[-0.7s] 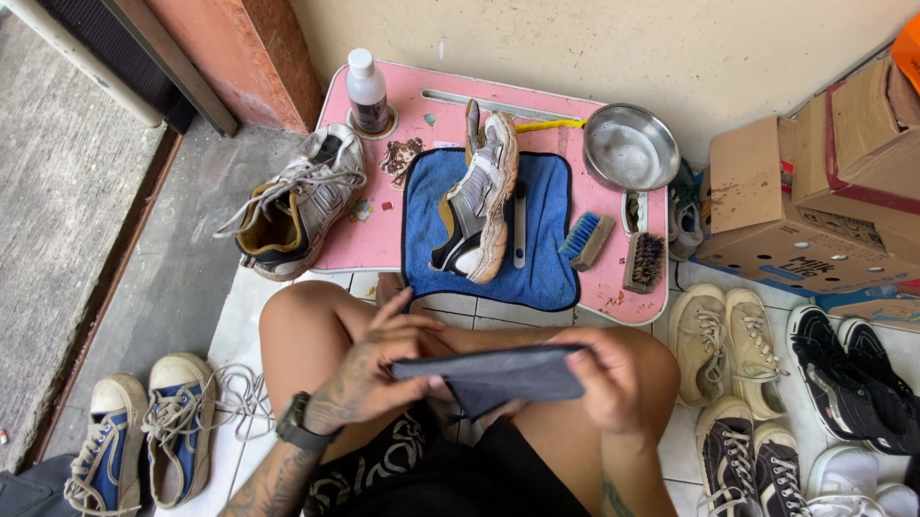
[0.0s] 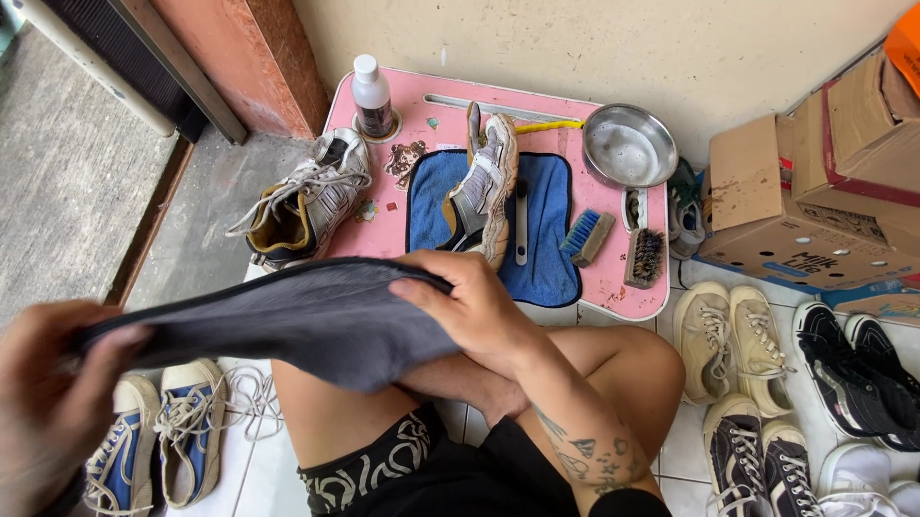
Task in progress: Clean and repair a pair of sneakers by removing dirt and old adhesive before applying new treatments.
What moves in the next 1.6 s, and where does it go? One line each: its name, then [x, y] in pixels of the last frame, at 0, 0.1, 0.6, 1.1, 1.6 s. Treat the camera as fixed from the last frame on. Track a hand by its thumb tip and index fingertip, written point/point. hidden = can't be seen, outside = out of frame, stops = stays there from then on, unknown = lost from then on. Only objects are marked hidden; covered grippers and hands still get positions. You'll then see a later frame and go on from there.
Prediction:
pink and grey microfiber cloth: [295, 319] [229, 331] [332, 354] stops
left hand: [141, 334]/[118, 318] [64, 384]/[58, 372] [283, 457]/[291, 432] [378, 391]/[380, 355] [430, 248]/[438, 240]
right hand: [393, 288]/[379, 269] [368, 302]/[355, 283] [560, 254]/[548, 258] [604, 223]/[626, 202] [616, 264]/[664, 238]

